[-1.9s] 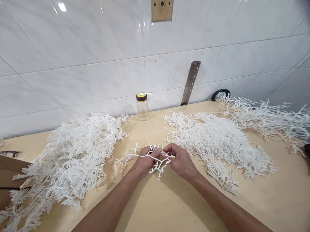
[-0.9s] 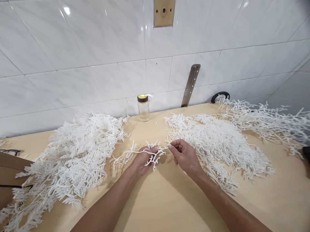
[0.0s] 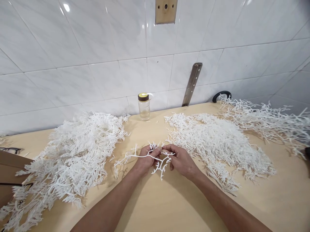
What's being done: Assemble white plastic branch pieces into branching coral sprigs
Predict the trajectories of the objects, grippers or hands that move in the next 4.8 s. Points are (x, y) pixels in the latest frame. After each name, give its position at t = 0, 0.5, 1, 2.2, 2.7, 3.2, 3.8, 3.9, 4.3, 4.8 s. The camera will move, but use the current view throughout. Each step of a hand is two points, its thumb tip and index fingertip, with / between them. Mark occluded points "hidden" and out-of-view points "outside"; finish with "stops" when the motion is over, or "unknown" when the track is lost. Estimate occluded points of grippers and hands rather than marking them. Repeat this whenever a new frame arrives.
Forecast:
sparse white plastic branch: (147, 157) (148, 158) (144, 155) (149, 164) (153, 164) (150, 153) (142, 159) (153, 163) hidden hidden
left hand: (164, 147)/(161, 153) (164, 148)/(161, 154) (162, 146)/(157, 152) (161, 153)/(162, 158) (163, 161)/(164, 163) (169, 159)/(166, 163) (167, 157)/(167, 160) (166, 157)/(167, 160) (167, 158)/(167, 161) (166, 160)/(169, 162)
right hand: (163, 152)/(161, 151) (163, 154)/(164, 157) (162, 159)/(162, 163) (169, 146)/(165, 144) (164, 163)/(161, 159) (165, 153)/(166, 155) (167, 151)/(168, 153) (169, 147)/(170, 150) (235, 113)/(243, 106) (189, 131)/(187, 129)

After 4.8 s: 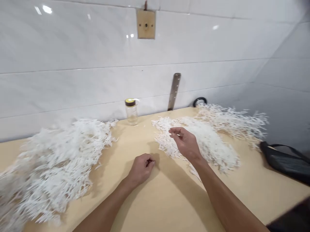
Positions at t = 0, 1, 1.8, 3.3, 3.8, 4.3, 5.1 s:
leafy white plastic coral sprig: hidden hidden hidden (126, 152) (132, 148) (130, 156) (126, 155)
left hand: (153, 163)/(156, 165) (117, 133)/(119, 131) (111, 120)/(115, 118) (108, 142)/(112, 132) (102, 142)/(104, 138) (105, 132)/(105, 126) (130, 164)/(131, 166)
right hand: (172, 134)/(171, 132) (148, 156)/(148, 154) (149, 156)/(148, 155) (141, 161)/(149, 168) (152, 154)/(161, 162) (154, 167)/(162, 175) (158, 162)/(157, 164)

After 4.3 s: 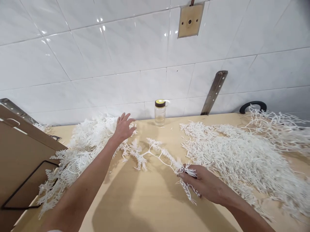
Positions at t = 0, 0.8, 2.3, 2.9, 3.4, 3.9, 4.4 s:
leafy white plastic coral sprig: (156, 155) (152, 152) (155, 149) (155, 148) (154, 148) (153, 147) (151, 145)
left hand: (134, 128)/(135, 122) (155, 162)/(156, 164) (170, 157)/(167, 163) (171, 159)/(168, 163) (171, 161)/(170, 165) (170, 160)/(168, 166) (167, 157)/(163, 163)
right hand: (181, 173)/(189, 184) (186, 169)/(184, 171) (174, 159)/(179, 163) (179, 157)/(182, 166) (176, 159)/(178, 164) (175, 161)/(177, 167) (172, 164)/(171, 167)

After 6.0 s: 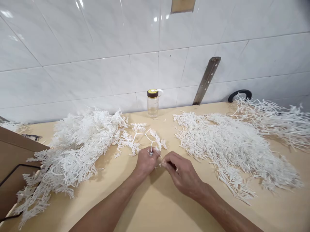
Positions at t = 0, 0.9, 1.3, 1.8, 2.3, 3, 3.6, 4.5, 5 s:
left hand: (159, 150)/(157, 156) (165, 157)/(162, 161) (166, 156)/(162, 160) (160, 151)/(158, 156) (163, 153)/(162, 159) (163, 156)/(164, 159) (164, 156)/(163, 159) (166, 159)/(165, 163) (166, 160)/(165, 166)
right hand: (164, 166)/(163, 171) (171, 153)/(170, 154) (166, 156)/(166, 160) (161, 162)/(160, 167) (178, 149)/(178, 150) (166, 156)/(167, 160) (180, 149)/(180, 148) (170, 158)/(166, 161) (171, 160)/(170, 164)

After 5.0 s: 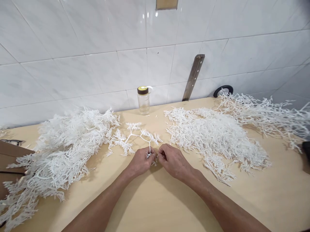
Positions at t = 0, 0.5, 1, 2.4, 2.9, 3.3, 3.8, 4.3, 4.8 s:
left hand: (157, 154)/(156, 160) (158, 148)/(154, 150) (156, 147)/(155, 153) (158, 149)/(156, 153) (159, 151)/(156, 156) (157, 150)/(154, 154) (159, 151)/(153, 155) (158, 149)/(154, 153) (157, 147)/(153, 154)
right hand: (162, 154)/(161, 158) (171, 144)/(170, 145) (161, 144)/(159, 154) (160, 146)/(161, 153) (160, 147)/(160, 150) (160, 148)/(160, 151) (173, 142)/(172, 144) (161, 149)/(159, 150) (159, 150)/(159, 153)

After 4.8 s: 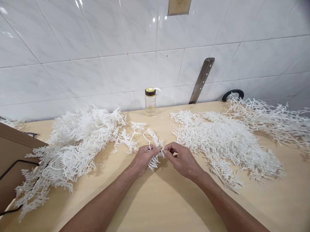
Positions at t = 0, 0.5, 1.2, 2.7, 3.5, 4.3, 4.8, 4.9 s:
right hand: (165, 151)/(165, 153) (173, 148)/(172, 151) (166, 150)/(164, 153) (164, 152)/(164, 155) (164, 155)/(165, 160) (182, 142)/(181, 144) (171, 146)/(169, 147) (166, 149)/(165, 150)

